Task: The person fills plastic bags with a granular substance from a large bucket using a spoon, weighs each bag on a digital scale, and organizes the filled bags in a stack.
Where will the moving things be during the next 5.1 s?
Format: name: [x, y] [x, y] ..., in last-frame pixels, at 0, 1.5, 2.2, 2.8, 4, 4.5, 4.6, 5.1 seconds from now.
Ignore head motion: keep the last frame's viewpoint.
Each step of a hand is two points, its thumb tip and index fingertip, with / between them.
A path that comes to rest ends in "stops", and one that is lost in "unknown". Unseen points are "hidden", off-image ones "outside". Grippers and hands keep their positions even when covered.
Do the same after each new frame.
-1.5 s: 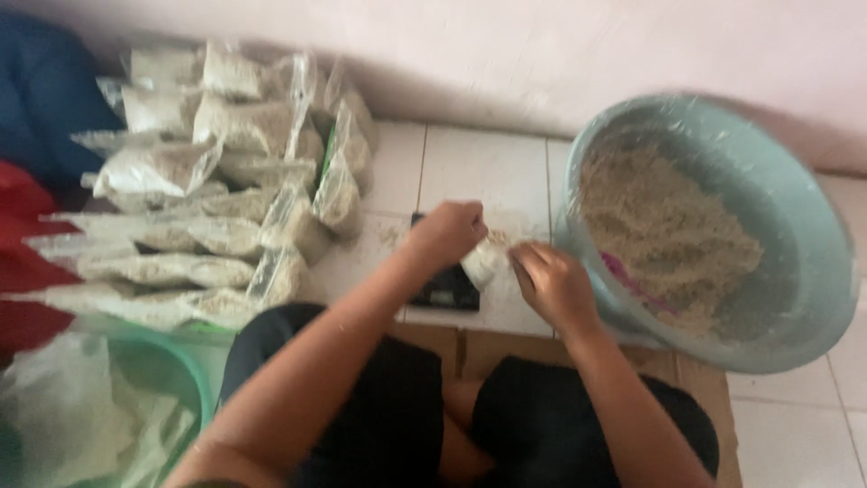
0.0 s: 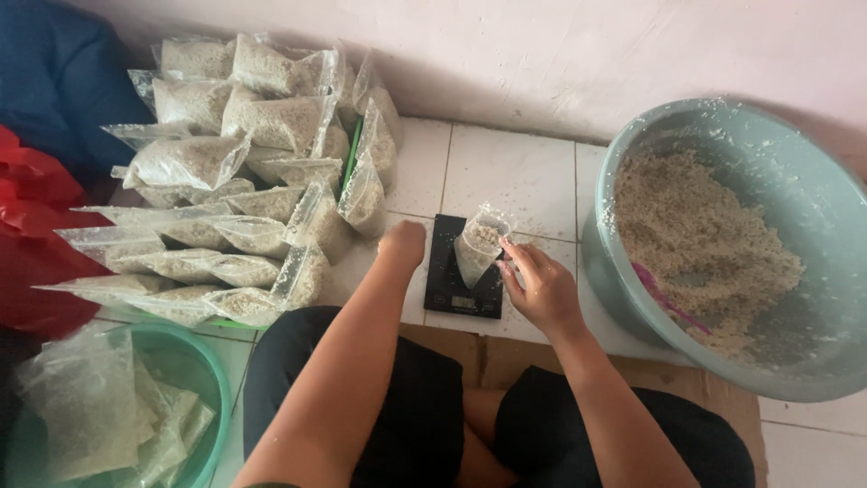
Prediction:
purple plastic spoon: [658, 293] [658, 293] [658, 293] [649, 286] [679, 257] [653, 280] [660, 270] [700, 268]
left hand: [412, 247]/[413, 250] [429, 174]/[409, 176] [512, 214]/[517, 200] [534, 336]/[545, 327] [527, 333]/[533, 326] [525, 332]/[534, 324] [528, 332]/[535, 326] [556, 322]/[555, 312]
right hand: [502, 267]/[501, 245] [546, 242]/[542, 237] [566, 239]/[570, 222] [665, 297]/[673, 288] [699, 283]/[692, 272] [671, 283]/[663, 288] [686, 280]/[674, 277] [730, 285]/[716, 286]

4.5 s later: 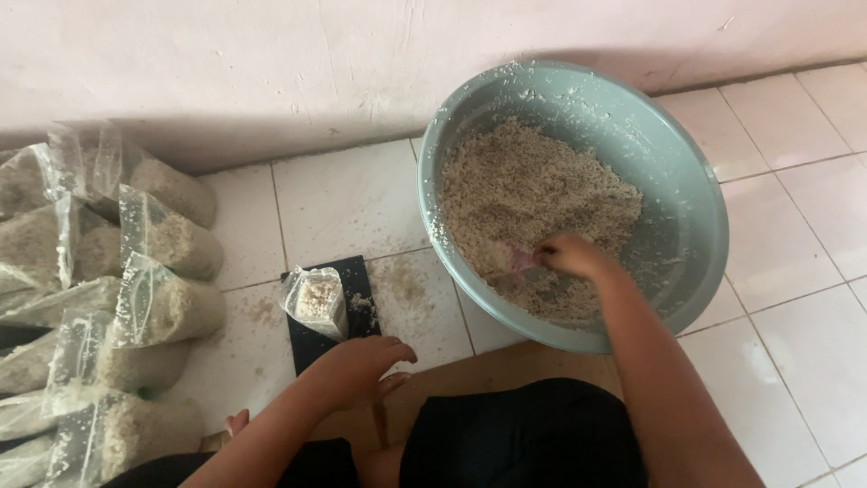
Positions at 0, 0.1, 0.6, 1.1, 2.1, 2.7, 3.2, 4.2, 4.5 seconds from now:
purple plastic spoon: [523, 258] [524, 247] [549, 241] [410, 251] [309, 287] [334, 278] [390, 292] [373, 289] [360, 293]
left hand: [403, 380]/[414, 363] [405, 379]/[415, 364] [418, 369]/[418, 354] [300, 291]/[292, 276] [296, 283]/[291, 286] [285, 264]/[263, 252] [259, 255]/[244, 252] [263, 264]/[252, 262] [277, 264]/[269, 269]
right hand: [537, 256]/[534, 261] [547, 251]/[540, 248] [578, 250]/[570, 252] [452, 256]/[448, 246] [344, 268]/[354, 291] [384, 270]/[392, 299] [438, 292]/[439, 287] [428, 289]/[433, 288] [411, 296]/[411, 292]

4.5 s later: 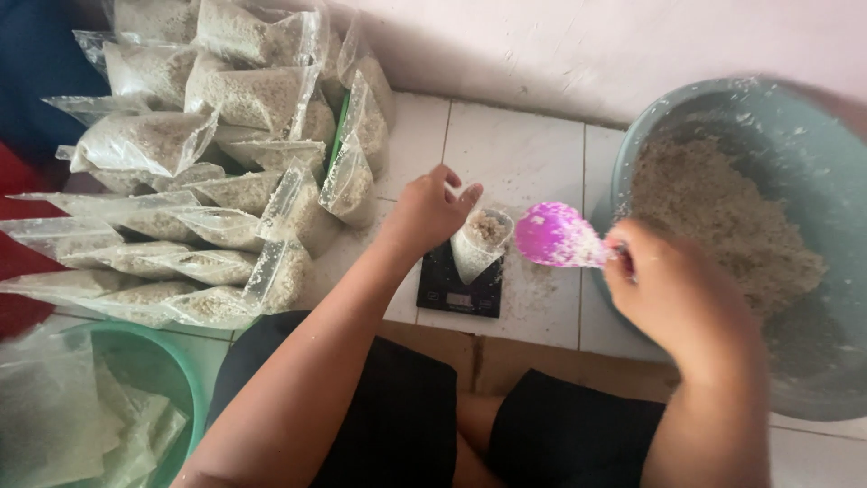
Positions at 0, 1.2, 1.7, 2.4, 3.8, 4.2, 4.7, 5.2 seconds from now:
purple plastic spoon: [566, 240] [491, 226] [536, 223] [545, 216] [796, 219] [666, 192] [495, 219] [490, 229]
left hand: [480, 187]/[459, 190] [481, 228]/[463, 241] [467, 170]/[453, 170] [461, 172]/[427, 172] [433, 199]/[401, 198] [448, 193]/[431, 193] [477, 224]/[457, 240] [479, 225]/[463, 241]
right hand: [617, 262]/[610, 259] [519, 232]/[523, 249] [581, 243]/[580, 247] [591, 236]/[583, 233] [822, 267]/[812, 235] [707, 229]/[704, 209] [526, 239]/[525, 246] [523, 242]/[522, 244]

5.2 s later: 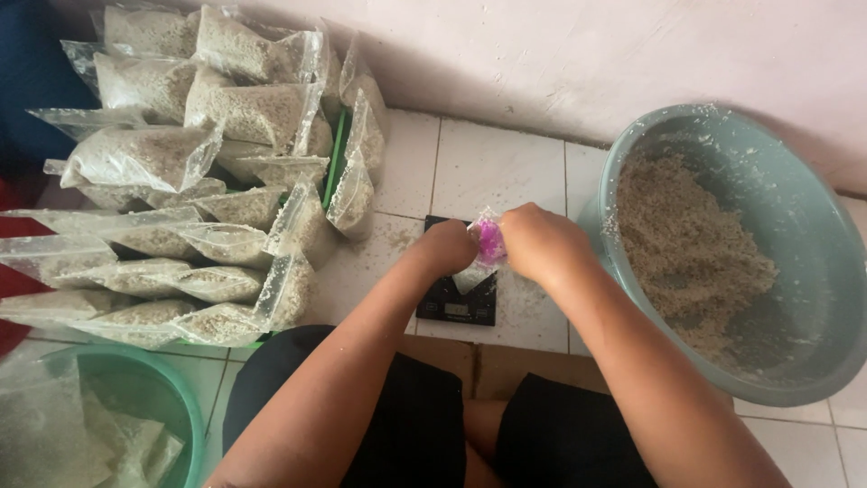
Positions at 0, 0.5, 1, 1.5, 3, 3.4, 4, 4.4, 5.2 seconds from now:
purple plastic spoon: [492, 241] [493, 240] [514, 232] [532, 234] [760, 230] [741, 207] [547, 230] [495, 229] [489, 241]
left hand: [480, 237]/[462, 253] [485, 232]/[462, 252] [482, 220]/[451, 242] [477, 199]/[447, 231] [460, 183]/[442, 192] [450, 182]/[438, 188] [481, 211]/[451, 225] [482, 219]/[452, 240] [479, 239]/[461, 258]
right hand: [524, 253]/[522, 255] [523, 249]/[524, 252] [560, 239]/[565, 259] [578, 255]/[573, 259] [782, 271]/[778, 251] [764, 252]/[770, 231] [587, 244]/[580, 252] [537, 239]/[535, 260] [522, 254]/[517, 249]

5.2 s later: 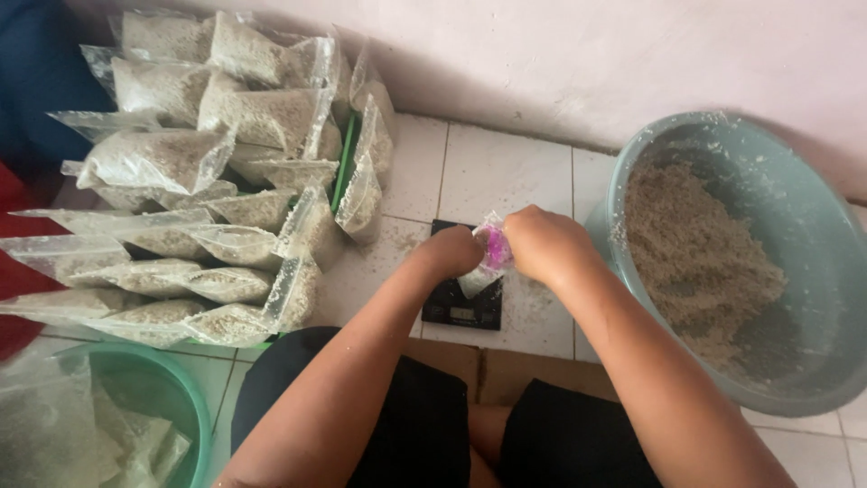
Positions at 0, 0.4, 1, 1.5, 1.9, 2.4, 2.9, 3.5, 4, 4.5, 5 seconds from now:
purple plastic spoon: [497, 245] [503, 242] [547, 232] [548, 231] [542, 233] [762, 246] [764, 239] [704, 196] [531, 232] [484, 244] [496, 245]
left hand: [487, 243]/[468, 262] [496, 223]/[461, 253] [476, 195]/[448, 234] [467, 188]/[439, 234] [470, 192]/[445, 236] [459, 203]/[430, 220] [463, 187]/[435, 213] [461, 195]/[434, 211] [484, 219]/[452, 253] [483, 226]/[456, 271] [486, 232]/[458, 265]
right hand: [529, 258]/[525, 254] [537, 260]/[536, 259] [588, 254]/[575, 254] [597, 259]/[581, 243] [588, 259]/[575, 243] [803, 285]/[787, 273] [780, 278]/[776, 257] [741, 242]/[730, 223] [570, 250]/[573, 258] [515, 257]/[516, 269] [531, 254]/[532, 263]

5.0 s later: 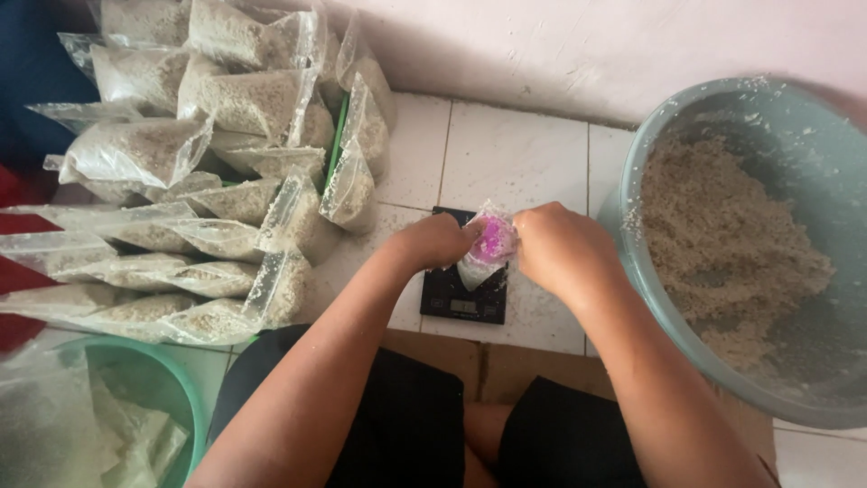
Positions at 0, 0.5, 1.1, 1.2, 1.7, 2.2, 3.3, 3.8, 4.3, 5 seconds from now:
purple plastic spoon: [494, 239] [512, 238] [540, 234] [542, 229] [551, 223] [549, 226] [547, 228] [554, 220] [550, 221] [548, 223]
left hand: [483, 225]/[455, 259] [480, 211]/[456, 264] [469, 200]/[451, 242] [477, 192]/[456, 227] [465, 178]/[452, 194] [479, 214]/[502, 207] [479, 248]/[507, 237] [477, 198]/[486, 165] [457, 154]/[452, 166] [475, 232]/[507, 213]
right hand: [532, 249]/[534, 258] [558, 252]/[560, 267] [590, 253]/[579, 249] [591, 248]/[580, 240] [602, 244]/[593, 235] [601, 243]/[591, 235] [599, 245]/[587, 237] [607, 241]/[593, 233] stops

